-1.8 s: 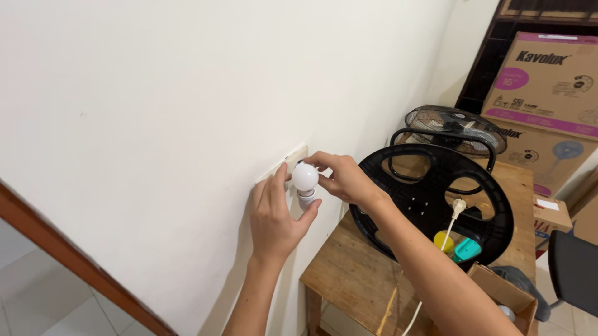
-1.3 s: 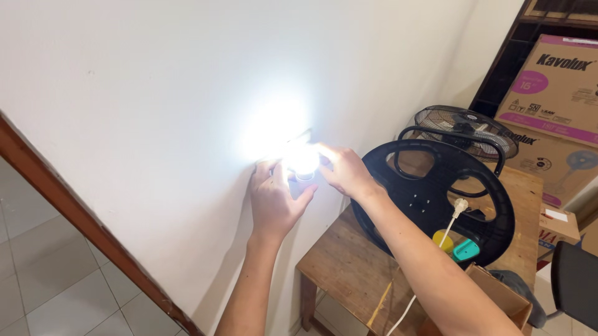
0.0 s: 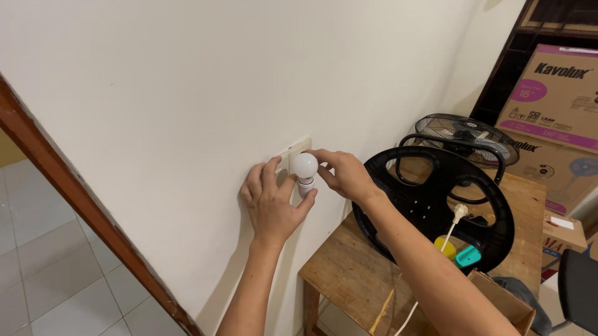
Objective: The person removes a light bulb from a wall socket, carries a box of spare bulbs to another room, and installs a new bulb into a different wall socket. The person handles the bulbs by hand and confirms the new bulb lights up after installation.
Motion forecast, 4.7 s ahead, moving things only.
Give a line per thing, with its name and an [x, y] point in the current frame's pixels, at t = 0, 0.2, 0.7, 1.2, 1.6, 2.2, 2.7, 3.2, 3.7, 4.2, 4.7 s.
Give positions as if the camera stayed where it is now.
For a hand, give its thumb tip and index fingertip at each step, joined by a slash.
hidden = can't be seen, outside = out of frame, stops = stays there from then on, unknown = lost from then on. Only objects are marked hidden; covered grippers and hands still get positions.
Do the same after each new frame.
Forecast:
left hand: [312, 193]/[297, 179] [312, 193]/[297, 179] [310, 192]/[294, 175] [304, 190]/[282, 178] [306, 192]/[285, 177] [307, 189]/[291, 177] stops

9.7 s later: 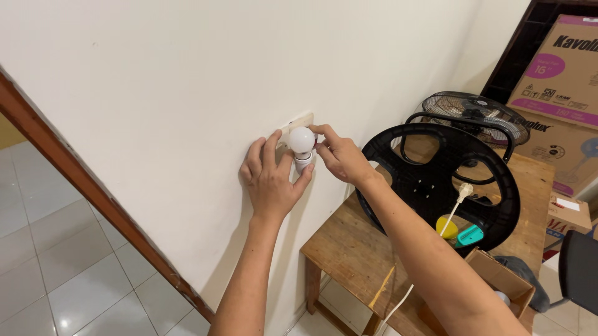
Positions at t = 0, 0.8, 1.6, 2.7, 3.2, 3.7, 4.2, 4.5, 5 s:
right hand: [318, 145]/[313, 128] [318, 152]/[316, 127] [320, 142]/[315, 129] [320, 144]/[313, 130] [319, 156]/[316, 129] [320, 155]/[315, 129] [318, 144]/[314, 128] [318, 141]/[312, 131] [322, 159]/[315, 128]

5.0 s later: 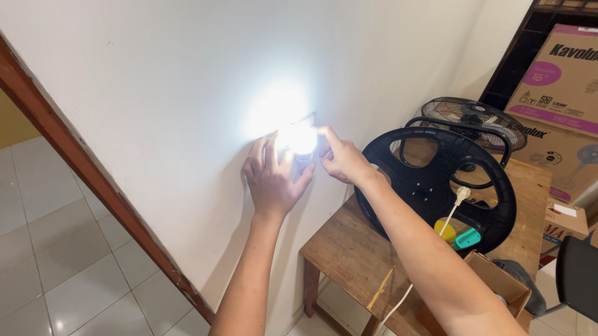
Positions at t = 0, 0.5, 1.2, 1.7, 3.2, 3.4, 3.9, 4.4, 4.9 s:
left hand: [311, 166]/[292, 148] [311, 167]/[291, 153] [318, 172]/[285, 143] [315, 179]/[284, 149] [413, 229]/[378, 187] [443, 241]/[415, 198] [474, 266]/[455, 227] [458, 291]/[448, 255] [446, 286]/[438, 271]
right hand: [323, 159]/[317, 129] [332, 169]/[319, 131] [318, 174]/[324, 130] [314, 174]/[326, 153] [398, 221]/[425, 177] [433, 238]/[470, 198] [510, 283]/[565, 274] [491, 330]/[527, 324] [491, 326]/[505, 303]

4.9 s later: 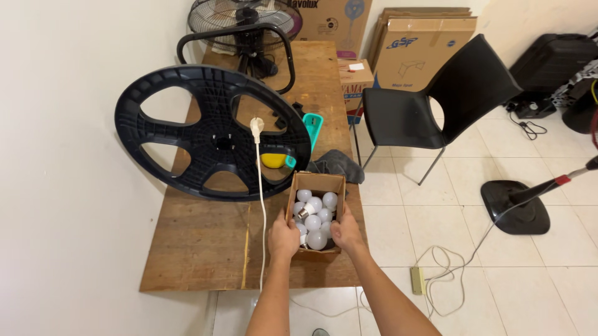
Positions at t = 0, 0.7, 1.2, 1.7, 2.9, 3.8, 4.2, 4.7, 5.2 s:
left hand: [292, 221]/[282, 208] [292, 222]/[288, 220] [288, 232]/[282, 218] [278, 279]/[267, 267] outside outside outside unknown
right hand: [337, 225]/[339, 197] [337, 228]/[341, 203] [334, 230]/[342, 205] [323, 259]/[329, 253] outside outside outside outside outside

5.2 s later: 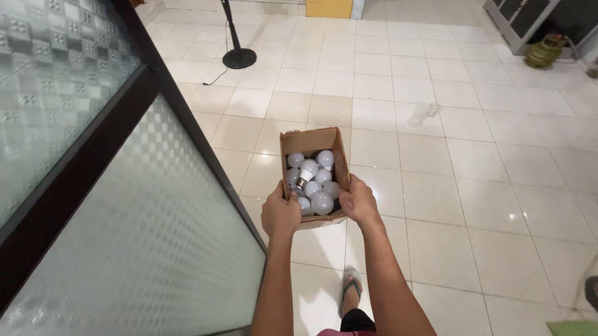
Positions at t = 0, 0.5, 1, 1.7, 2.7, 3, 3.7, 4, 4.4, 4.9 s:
left hand: [293, 194]/[285, 179] [291, 128]/[280, 120] [289, 98]/[279, 94] [225, 57]/[215, 56] [168, 42]/[155, 46] [138, 40]/[125, 44] [72, 58]/[59, 64] [48, 60]/[35, 67] [8, 45]/outside outside
right hand: [345, 193]/[345, 180] [337, 127]/[330, 120] [326, 97]/[322, 94] [255, 54]/[255, 52] [187, 36]/[183, 36] [157, 31]/[150, 29] [95, 49]/[90, 49] [69, 49]/[61, 49] [31, 39]/[26, 38] [17, 41]/[14, 41]

